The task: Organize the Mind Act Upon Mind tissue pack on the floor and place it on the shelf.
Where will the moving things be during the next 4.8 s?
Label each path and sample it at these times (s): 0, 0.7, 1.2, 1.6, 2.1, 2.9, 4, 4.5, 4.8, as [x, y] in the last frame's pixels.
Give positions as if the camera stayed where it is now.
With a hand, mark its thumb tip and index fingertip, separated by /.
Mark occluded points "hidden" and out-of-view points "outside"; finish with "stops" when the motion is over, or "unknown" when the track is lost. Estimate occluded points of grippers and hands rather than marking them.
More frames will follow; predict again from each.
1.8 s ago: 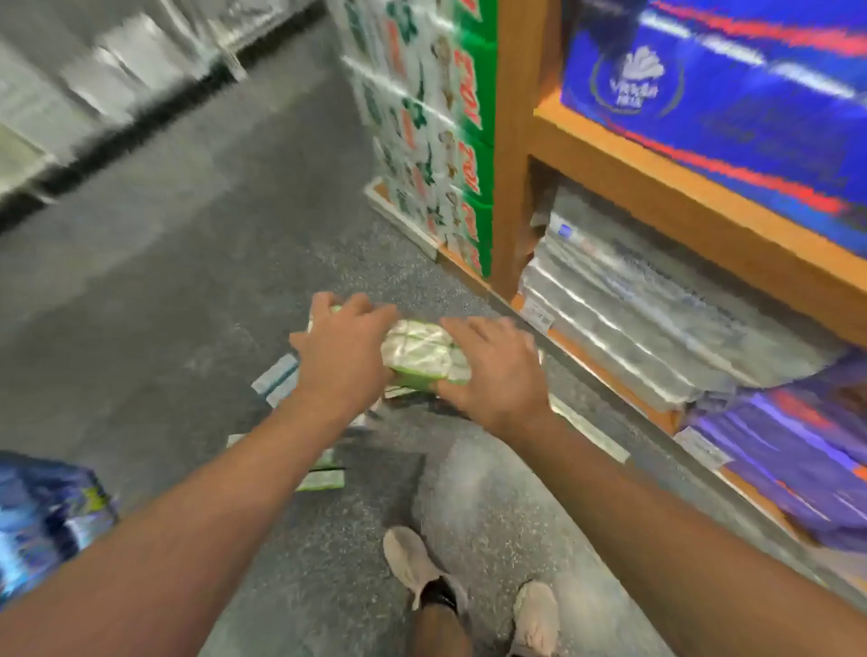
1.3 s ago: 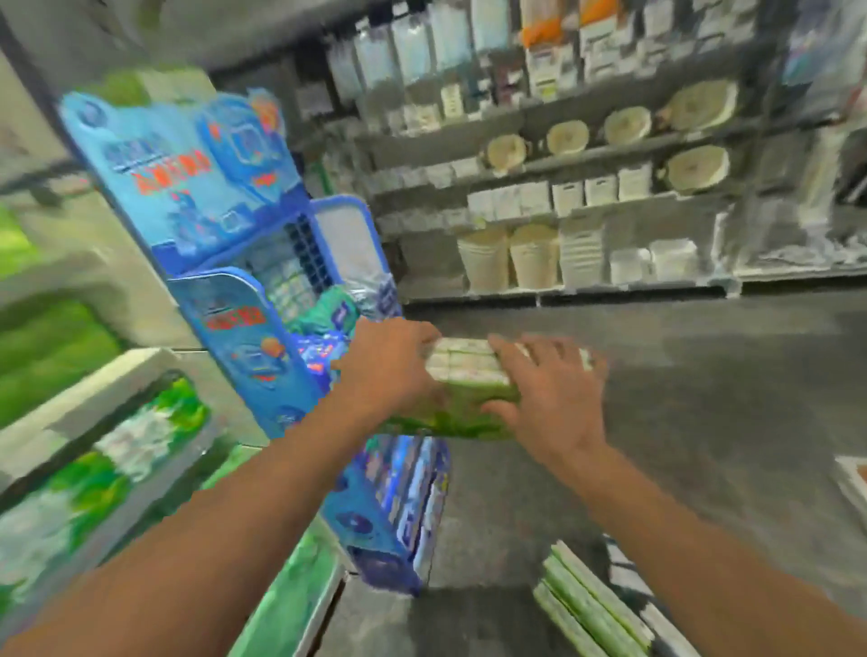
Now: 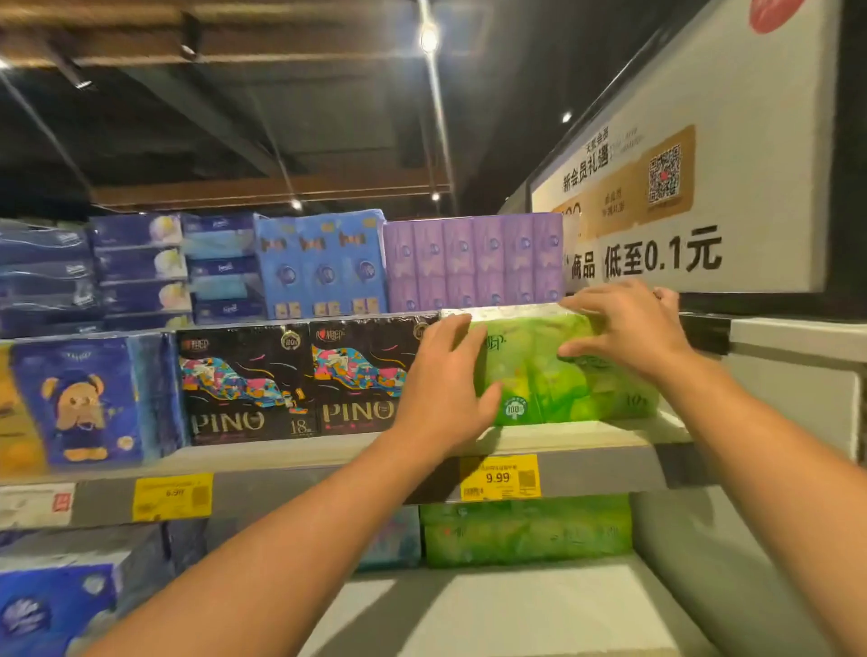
green tissue multipack: [553, 366] [542, 366] [531, 366] stops
left hand: [498, 386]/[477, 329] [500, 399]/[489, 349] outside unknown
right hand: [548, 353]/[556, 302] [543, 376]/[562, 309] outside unknown

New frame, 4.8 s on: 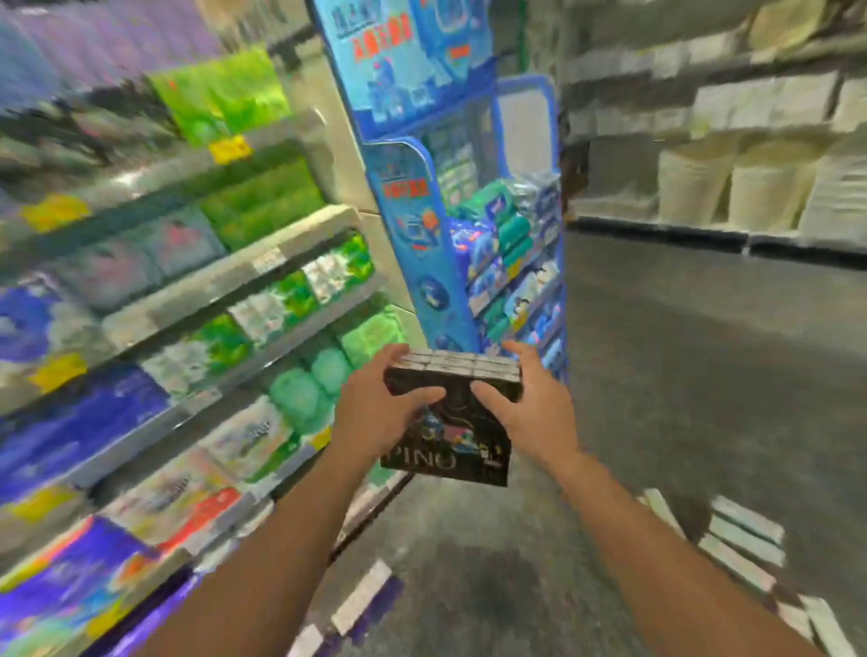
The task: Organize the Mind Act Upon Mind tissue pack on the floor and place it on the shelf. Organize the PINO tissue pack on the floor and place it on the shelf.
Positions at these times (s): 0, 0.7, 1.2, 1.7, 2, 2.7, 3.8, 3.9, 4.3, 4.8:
black PINO tissue pack: [451, 413] [110, 153] [16, 116] [30, 143] [29, 147] stops
left hand: [443, 391]/[415, 353] [93, 156]/[26, 113] outside [14, 137]/outside [14, 136]/outside [106, 213]/[87, 194] outside outside outside outside
right hand: [472, 384]/[497, 347] [128, 166]/[137, 118] [28, 110]/[31, 65] [32, 150]/[33, 84] [36, 154]/[37, 84] [141, 221]/[138, 175] outside outside outside outside

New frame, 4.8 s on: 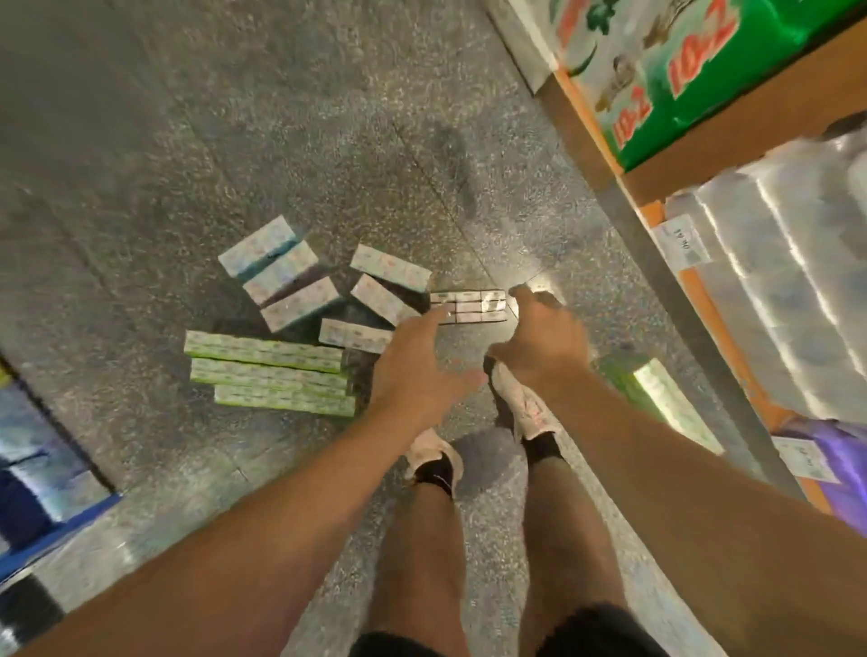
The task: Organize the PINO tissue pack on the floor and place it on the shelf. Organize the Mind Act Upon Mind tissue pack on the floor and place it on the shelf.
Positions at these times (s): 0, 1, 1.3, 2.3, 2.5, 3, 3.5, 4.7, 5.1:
black PINO tissue pack: [469, 307] [430, 264] hidden hidden hidden hidden hidden hidden hidden
left hand: [486, 371]/[444, 306] [449, 297]/[379, 201] unknown
right hand: [490, 347]/[512, 292] [447, 288]/[458, 248] unknown

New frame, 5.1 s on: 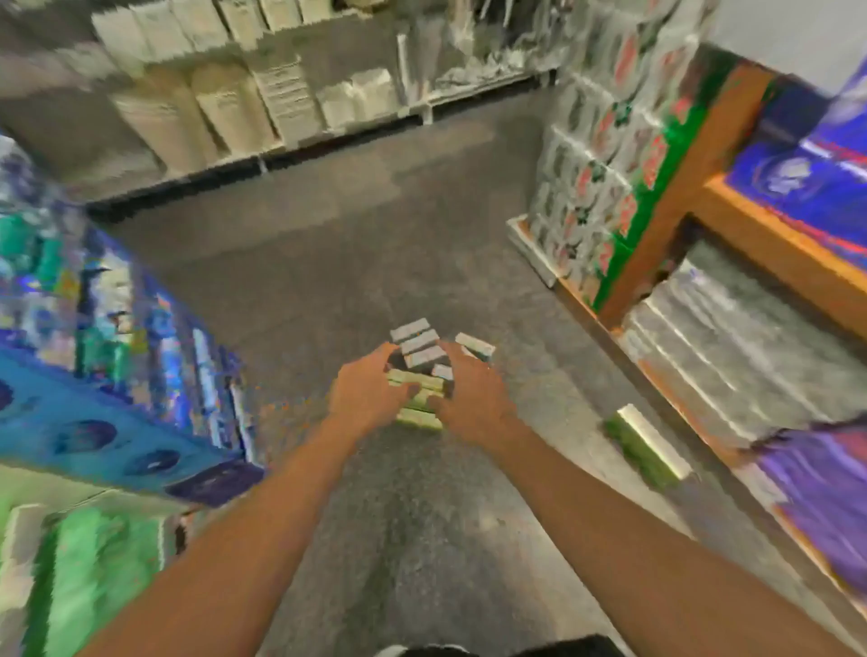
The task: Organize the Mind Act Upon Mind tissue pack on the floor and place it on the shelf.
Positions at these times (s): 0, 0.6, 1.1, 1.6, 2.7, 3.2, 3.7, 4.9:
green tissue multipack: [646, 447] [646, 447] [646, 447] [634, 430] [578, 281] outside hidden hidden
left hand: [421, 386]/[401, 351] [787, 438]/[759, 401] [692, 410]/[683, 394] [635, 445]/[629, 429] [584, 286]/[551, 254] outside unknown
right hand: [426, 393]/[437, 342] [803, 456]/[834, 428] [692, 422]/[715, 414] [657, 461]/[663, 445] [603, 281]/[559, 241] outside unknown

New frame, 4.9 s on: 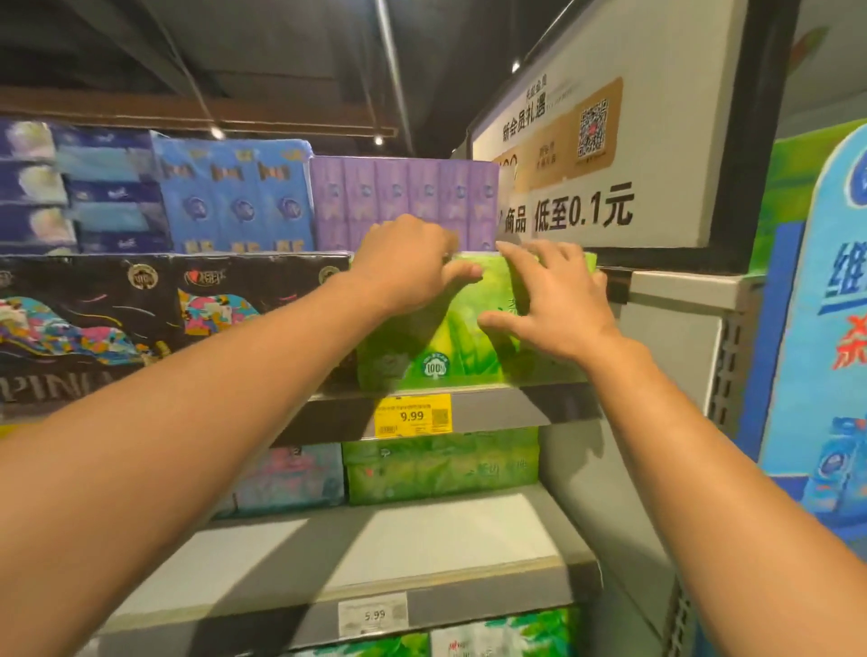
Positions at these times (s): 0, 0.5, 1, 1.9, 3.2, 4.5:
green tissue multipack: [474, 321] [474, 318] [460, 336] stops
left hand: [488, 264]/[447, 259] [454, 336]/[446, 316] [430, 640]/[434, 580] unknown
right hand: [481, 313]/[502, 241] [474, 333]/[511, 237] outside/[518, 569] unknown

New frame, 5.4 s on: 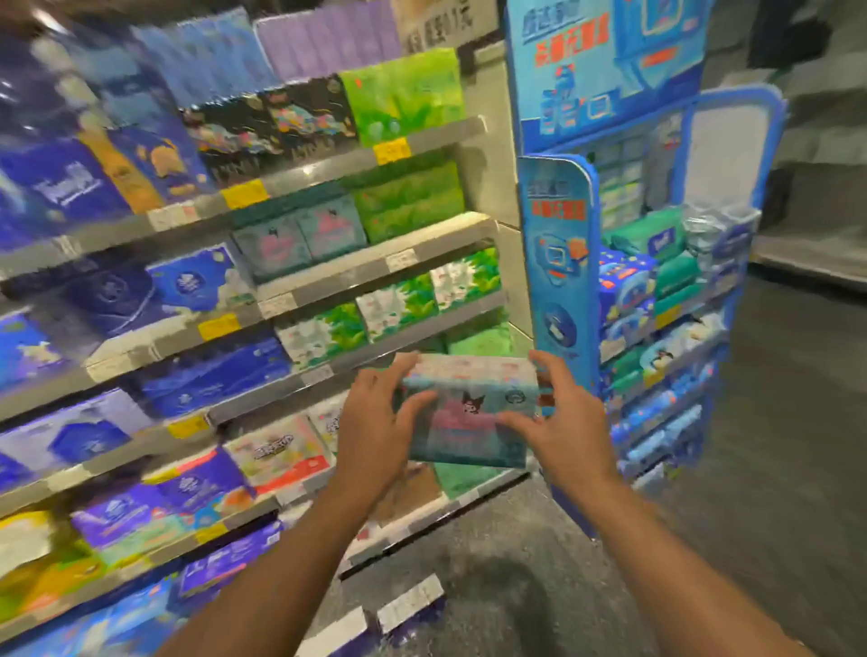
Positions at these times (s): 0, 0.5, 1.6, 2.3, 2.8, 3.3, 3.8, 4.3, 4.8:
teal and pink tissue pack: [470, 409] [242, 305] [266, 243] [257, 247] hidden hidden hidden hidden hidden
left hand: [426, 389]/[416, 355] [232, 313]/[204, 274] [291, 278]/[273, 263] [411, 322]/[412, 310] [797, 597]/[788, 572] outside outside outside outside
right hand: [490, 420]/[522, 357] [281, 302]/[296, 263] [297, 249]/[306, 233] [431, 352]/[456, 325] outside outside outside outside outside

